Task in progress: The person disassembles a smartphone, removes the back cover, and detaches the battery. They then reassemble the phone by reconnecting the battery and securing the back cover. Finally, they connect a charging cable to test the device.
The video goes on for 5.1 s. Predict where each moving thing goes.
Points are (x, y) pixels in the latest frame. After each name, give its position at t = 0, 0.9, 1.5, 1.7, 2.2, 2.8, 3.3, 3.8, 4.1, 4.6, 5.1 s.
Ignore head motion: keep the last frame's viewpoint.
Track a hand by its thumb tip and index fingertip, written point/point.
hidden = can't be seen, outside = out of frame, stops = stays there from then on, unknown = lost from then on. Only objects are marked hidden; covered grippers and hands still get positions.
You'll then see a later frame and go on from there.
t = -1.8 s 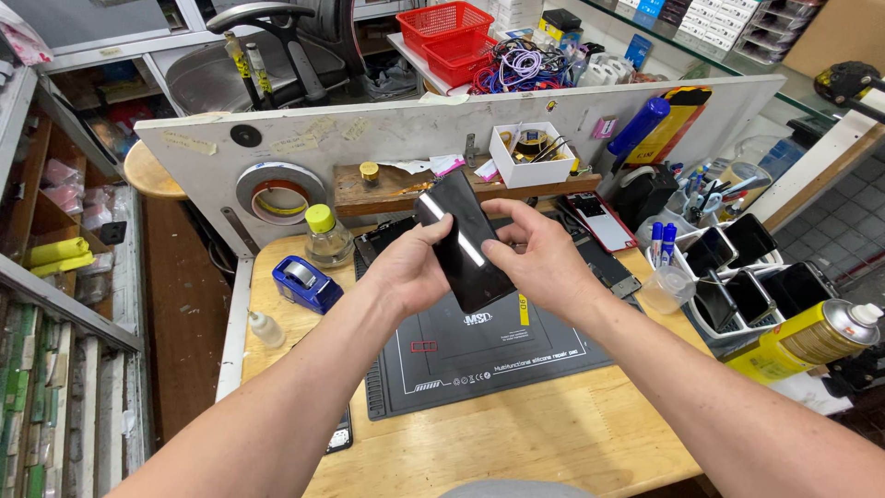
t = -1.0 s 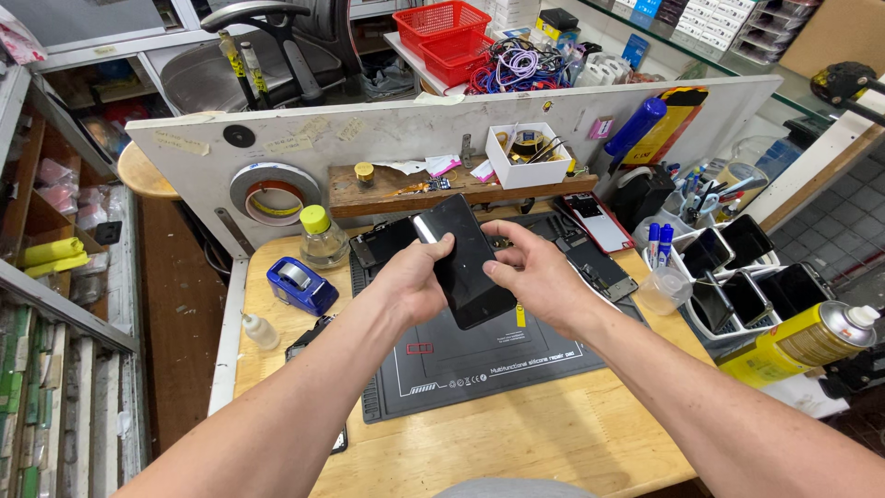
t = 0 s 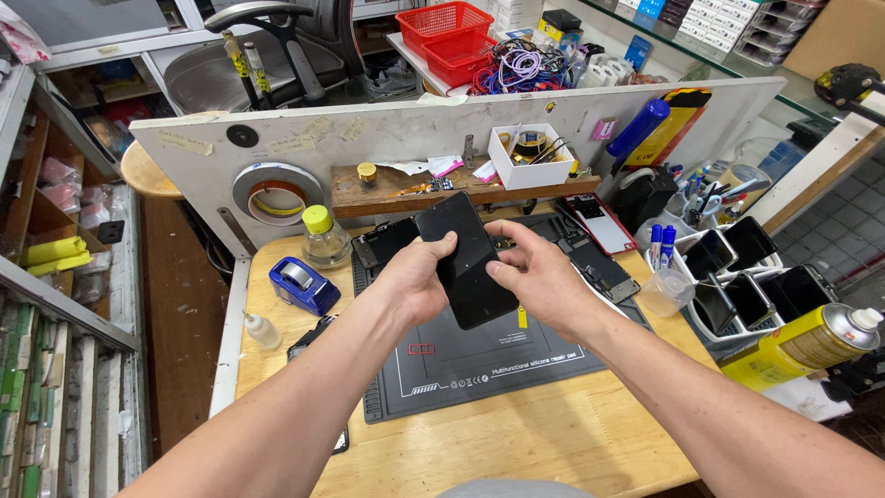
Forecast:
dark Oppo smartphone: (467, 260) (467, 260) (467, 259) (466, 260) (468, 263) (467, 265) (480, 258) (493, 251) (500, 253) (507, 258) (565, 272)
left hand: (453, 231)/(463, 229) (453, 230)/(467, 230) (453, 231)/(466, 229) (453, 231)/(466, 228) (454, 235)/(467, 231) (453, 236)/(466, 232) (461, 241)/(471, 230) (488, 260)/(485, 258) (495, 257)/(494, 257) (505, 261)/(502, 252) (562, 275)/(562, 270)
right hand: (488, 270)/(481, 233) (489, 269)/(482, 232) (489, 270)/(483, 232) (488, 268)/(481, 231) (489, 271)/(481, 235) (489, 273)/(483, 236) (503, 264)/(506, 230) (514, 265)/(514, 235) (519, 267)/(521, 236) (526, 269)/(532, 241) (586, 285)/(593, 262)

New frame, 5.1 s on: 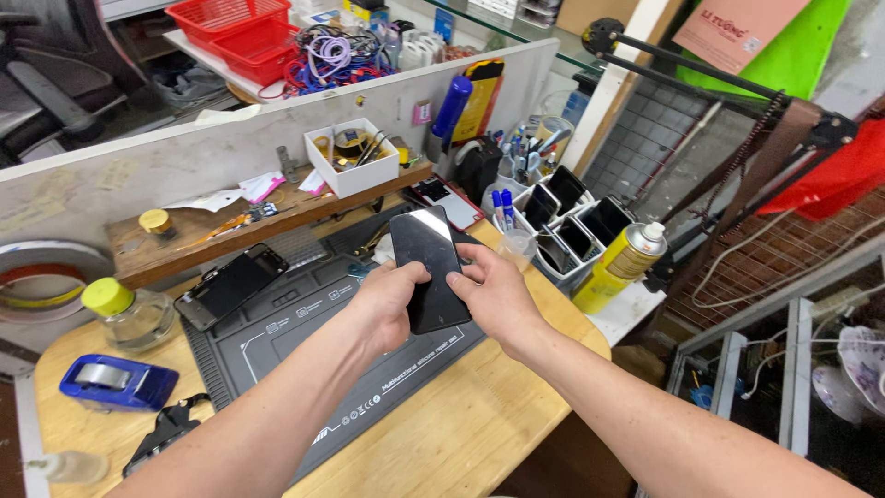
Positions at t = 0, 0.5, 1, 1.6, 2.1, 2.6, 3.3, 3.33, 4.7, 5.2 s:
dark Oppo smartphone: (430, 268) (534, 290) (607, 307) (535, 280) (480, 260) (450, 252) (422, 256) (422, 254) (439, 279) (414, 282)
left hand: (428, 272)/(429, 265) (523, 297)/(529, 290) (594, 312)/(598, 310) (527, 289)/(534, 274) (474, 283)/(476, 259) (438, 285)/(441, 254) (382, 286)/(382, 268) (382, 287)/(382, 268) (425, 272)/(419, 269) (385, 217)/(400, 221)
right hand: (451, 277)/(453, 251) (552, 303)/(556, 276) (630, 326)/(634, 299) (554, 298)/(551, 278) (490, 265)/(488, 261) (466, 252)/(465, 251) (475, 206)/(445, 207) (476, 203)/(447, 206) (459, 252)/(448, 247) (414, 287)/(413, 246)

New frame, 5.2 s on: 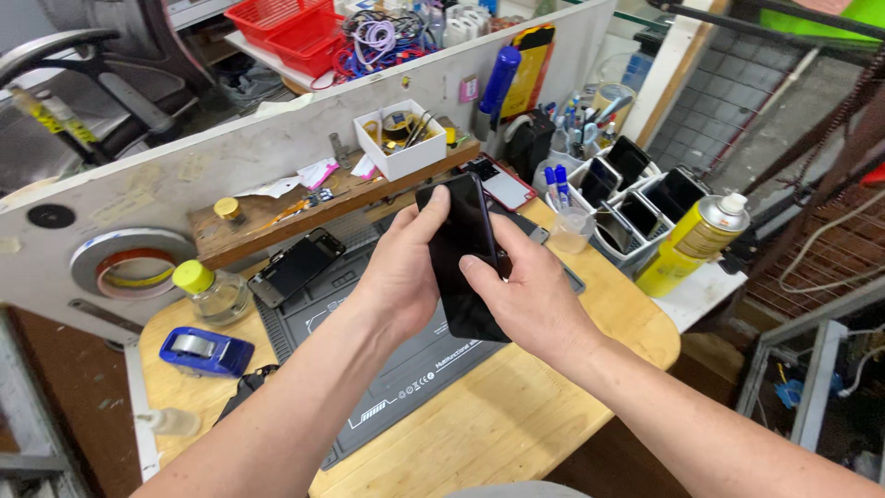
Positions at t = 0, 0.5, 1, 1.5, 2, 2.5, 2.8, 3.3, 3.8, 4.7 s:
dark Oppo smartphone: (466, 257) (387, 269) (413, 273) (418, 278) (415, 263) (426, 269) (430, 277) (436, 272) (435, 273) (445, 267)
left hand: (436, 193)/(450, 197) (329, 186)/(349, 196) (352, 187)/(370, 202) (363, 191)/(371, 213) (348, 171)/(381, 193) (430, 224)/(399, 202) (428, 230)/(392, 209) (396, 195)/(409, 208) (425, 223)/(415, 214) (447, 237)/(424, 218)
right hand: (466, 262)/(464, 221) (388, 265)/(371, 254) (411, 247)/(381, 247) (416, 248)/(389, 255) (429, 235)/(389, 244) (429, 238)/(406, 250) (434, 245)/(409, 256) (437, 245)/(412, 242) (442, 251)/(413, 250) (458, 246)/(433, 248)

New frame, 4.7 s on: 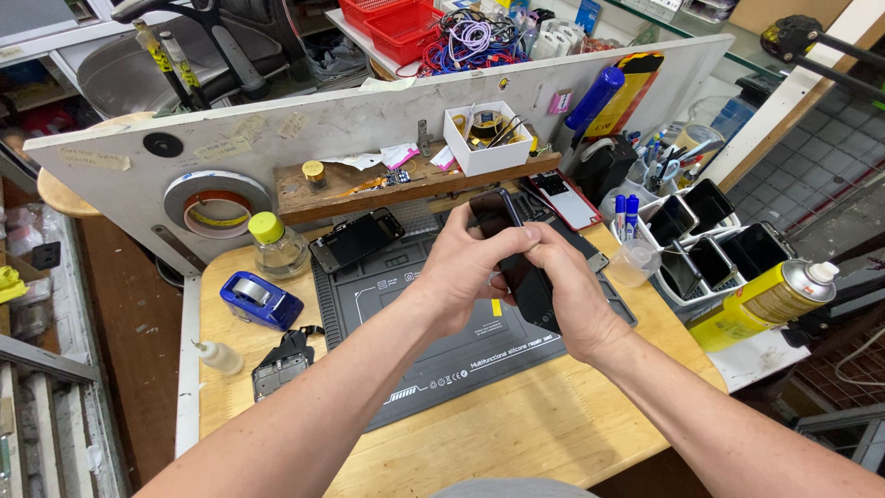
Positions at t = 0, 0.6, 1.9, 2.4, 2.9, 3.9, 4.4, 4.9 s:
dark Oppo smartphone: (517, 263) (524, 265) (541, 260) (539, 250) (560, 259) (826, 326) outside outside
left hand: (532, 232)/(503, 212) (547, 234)/(516, 217) (569, 231)/(533, 211) (568, 221)/(533, 203) (592, 232)/(555, 211) (821, 294)/(813, 293) outside outside
right hand: (536, 245)/(508, 242) (543, 245)/(513, 246) (565, 241)/(532, 243) (567, 229)/(530, 238) (586, 238)/(553, 240) outside/(828, 288) outside outside

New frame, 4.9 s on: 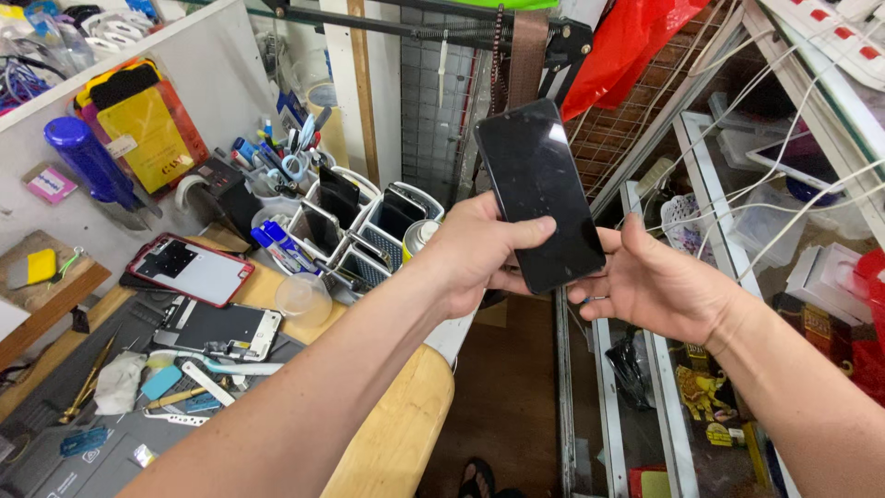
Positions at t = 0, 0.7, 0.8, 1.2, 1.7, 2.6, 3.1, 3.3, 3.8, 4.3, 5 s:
dark Oppo smartphone: (539, 195) (613, 163) (609, 166) (598, 177) (593, 177) (576, 70) (648, 90) (636, 107) (529, 66) (530, 77) (515, 99)
white charging cable: (767, 208) (767, 208) (767, 208) (767, 208) (737, 242) (677, 149) (688, 152) (680, 169) (639, 187) (711, 120) (690, 139)
left hand: (554, 223)/(556, 213) (621, 159)/(622, 162) (616, 156)/(620, 160) (600, 164)/(608, 172) (601, 167)/(608, 172) (583, 87)/(590, 77) (642, 118)/(642, 113) (639, 123)/(644, 112) (536, 53)/(548, 58) (527, 4)/(513, 16) (519, 31)/(500, 39)
right hand: (628, 213)/(565, 251) (747, 100)/(745, 115) (733, 107)/(732, 119) (640, 178)/(636, 183) (754, 142)/(752, 151) (638, 132)/(621, 131) (644, 96)/(606, 111) (644, 41)/(617, 52) (580, 80)/(582, 100) (556, 95)/(569, 40) (546, 114)/(549, 57)

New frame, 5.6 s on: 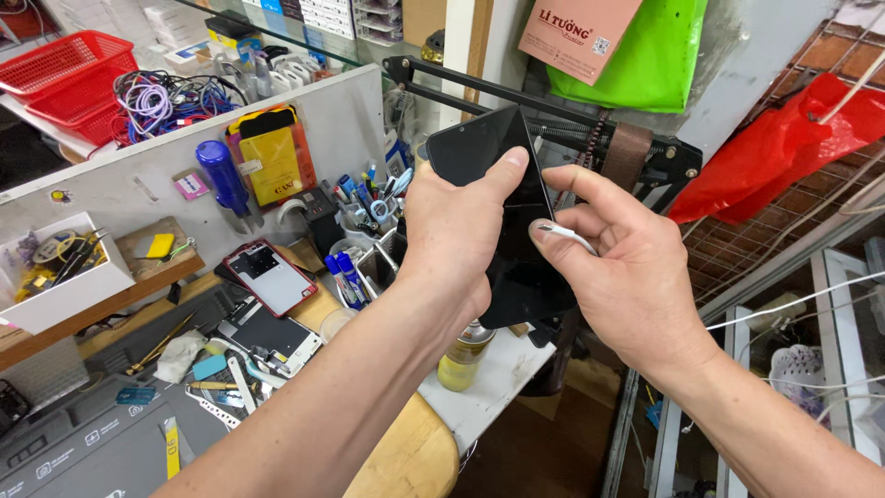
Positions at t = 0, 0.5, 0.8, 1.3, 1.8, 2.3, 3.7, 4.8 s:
dark Oppo smartphone: (506, 216) (547, 181) (591, 184) (554, 187) (541, 215) (540, 236) (551, 216) (551, 227)
white charging cable: (711, 326) (623, 356) (628, 360) (638, 335) (646, 364) (648, 366) hidden hidden
left hand: (519, 151)/(514, 153) (510, 129)/(550, 118) (569, 140)/(587, 122) (543, 145)/(557, 139) (553, 220)/(564, 240) (562, 251)/(567, 270) (578, 207)/(543, 157) (577, 227)/(515, 163)
right hand: (535, 235)/(540, 179) (579, 193)/(562, 166) (598, 206)/(575, 169) (599, 197)/(598, 159) (596, 209)/(590, 192) (585, 217)/(576, 210) (610, 199)/(583, 195) (598, 210)/(581, 189)

